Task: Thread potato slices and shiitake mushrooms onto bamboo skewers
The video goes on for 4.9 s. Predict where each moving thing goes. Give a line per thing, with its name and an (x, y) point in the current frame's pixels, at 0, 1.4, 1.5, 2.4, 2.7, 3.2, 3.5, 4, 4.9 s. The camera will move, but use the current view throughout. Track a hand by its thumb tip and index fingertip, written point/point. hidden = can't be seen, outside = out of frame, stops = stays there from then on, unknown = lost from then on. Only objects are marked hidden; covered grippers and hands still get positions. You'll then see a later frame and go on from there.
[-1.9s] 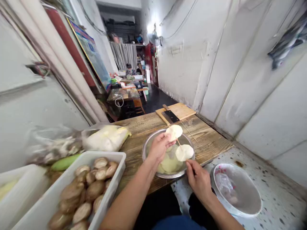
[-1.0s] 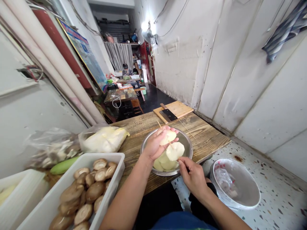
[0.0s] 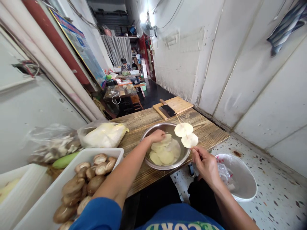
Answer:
bamboo skewer with potato slices: (187, 135) (187, 136) (187, 136) (177, 148) stops
large oval potato slice: (184, 130) (184, 131) (184, 132) (174, 143) stops
left hand: (168, 138)/(165, 139) (181, 151)/(180, 144) unknown
right hand: (193, 150)/(190, 152) (195, 151)/(191, 153) (195, 151)/(192, 154) (187, 159)/(185, 164) stops

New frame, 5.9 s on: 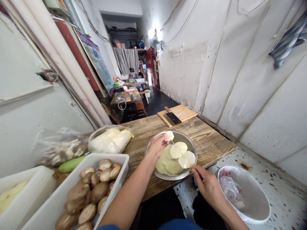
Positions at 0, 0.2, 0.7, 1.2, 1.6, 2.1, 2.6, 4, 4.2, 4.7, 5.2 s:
bamboo skewer with potato slices: (182, 155) (182, 155) (183, 157) (179, 148) (176, 147) (175, 146) (176, 148) (186, 151) (184, 152) (177, 155) (176, 156)
large oval potato slice: (178, 149) (179, 150) (180, 152) hidden hidden hidden hidden (183, 145) (180, 147) (173, 150) (172, 151)
small potato slice: (169, 136) (169, 136) (171, 136) (174, 134) (172, 134) (172, 135) (173, 136) (178, 136) (175, 138) (170, 141) (168, 141)
left hand: (167, 135)/(167, 135) (166, 134)/(166, 134) (168, 133)/(169, 135) (170, 131)/(171, 131) (169, 131)/(170, 131) (169, 132)/(170, 133) (172, 133)/(172, 135) (172, 133)/(174, 134) (178, 138)/(175, 132) (169, 134)/(174, 133) (168, 133)/(173, 134)
right hand: (193, 169)/(188, 169) (193, 170)/(188, 169) (194, 172)/(191, 170) (175, 140)/(176, 142) (175, 141)/(174, 144) (176, 142)/(173, 144) (176, 142)/(174, 145) (194, 166)/(190, 169) (192, 167)/(188, 171) (185, 170)/(182, 176) (183, 172)/(181, 178)

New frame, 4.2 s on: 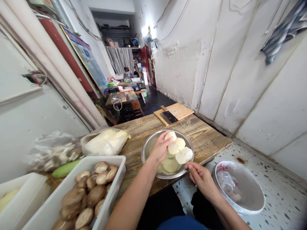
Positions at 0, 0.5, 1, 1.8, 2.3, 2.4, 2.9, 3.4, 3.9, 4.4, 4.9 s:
bamboo skewer with potato slices: (180, 151) (173, 154) (172, 155) (174, 152) (172, 153) (173, 151) (174, 147) stops
large oval potato slice: (177, 146) (170, 149) (169, 150) (171, 147) (168, 147) (170, 145) stops
small potato slice: (171, 137) (166, 140) (164, 140) (165, 136) stops
left hand: (173, 137)/(171, 131) (165, 133)/(170, 132) (163, 132)/(169, 133) (161, 134)/(174, 135) (165, 137)/(173, 135) (167, 138)/(173, 136) (176, 144)/(175, 142) (172, 141)/(173, 141) (173, 143)/(174, 145) (172, 142)/(173, 143) (176, 147)/(176, 146)
right hand: (189, 165)/(185, 169) (182, 168)/(178, 174) (180, 171)/(178, 177) (182, 169)/(178, 173) (180, 170)/(176, 175) (180, 169)/(176, 172) (180, 166)/(176, 167) (178, 164)/(176, 169) (180, 163)/(178, 168) (180, 164)/(176, 169) (181, 162)/(178, 166)

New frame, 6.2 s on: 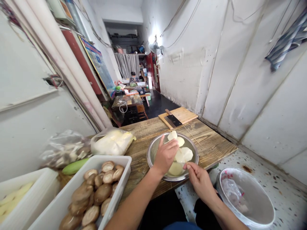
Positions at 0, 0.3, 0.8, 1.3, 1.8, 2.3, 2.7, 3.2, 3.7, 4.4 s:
bamboo skewer with potato slices: (180, 149) (179, 150) (176, 153) (175, 154) (176, 154) (179, 149) (178, 144) stops
large oval potato slice: (178, 142) (175, 143) (171, 146) (169, 148) (170, 147) (174, 143) (175, 138) stops
small potato slice: (172, 136) (171, 135) (167, 138) (165, 140) (165, 139) (169, 135) (171, 130) (171, 131) stops
left hand: (179, 150)/(184, 149) (166, 139)/(161, 133) (167, 138)/(166, 139) (166, 138)/(164, 140) (166, 138)/(164, 139) (162, 134)/(163, 137) (188, 154)/(191, 158) (187, 149)/(188, 151) (182, 147)/(185, 148) (182, 147)/(185, 148)
right hand: (187, 165)/(184, 170) (188, 167)/(184, 171) (185, 172)/(180, 169) (186, 170)/(180, 170) (189, 167)/(185, 173) (189, 166)/(183, 165) (185, 161)/(180, 162) (185, 162)/(180, 160) (184, 158)/(180, 164) (186, 162)/(182, 163)

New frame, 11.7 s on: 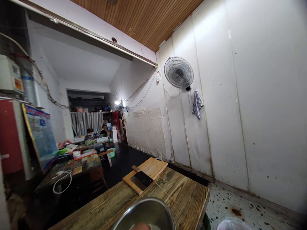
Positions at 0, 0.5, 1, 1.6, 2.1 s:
bare bamboo skewer: hidden (168, 206) outside outside outside
round potato slice: hidden (144, 210) (140, 208) (138, 206) (138, 212)

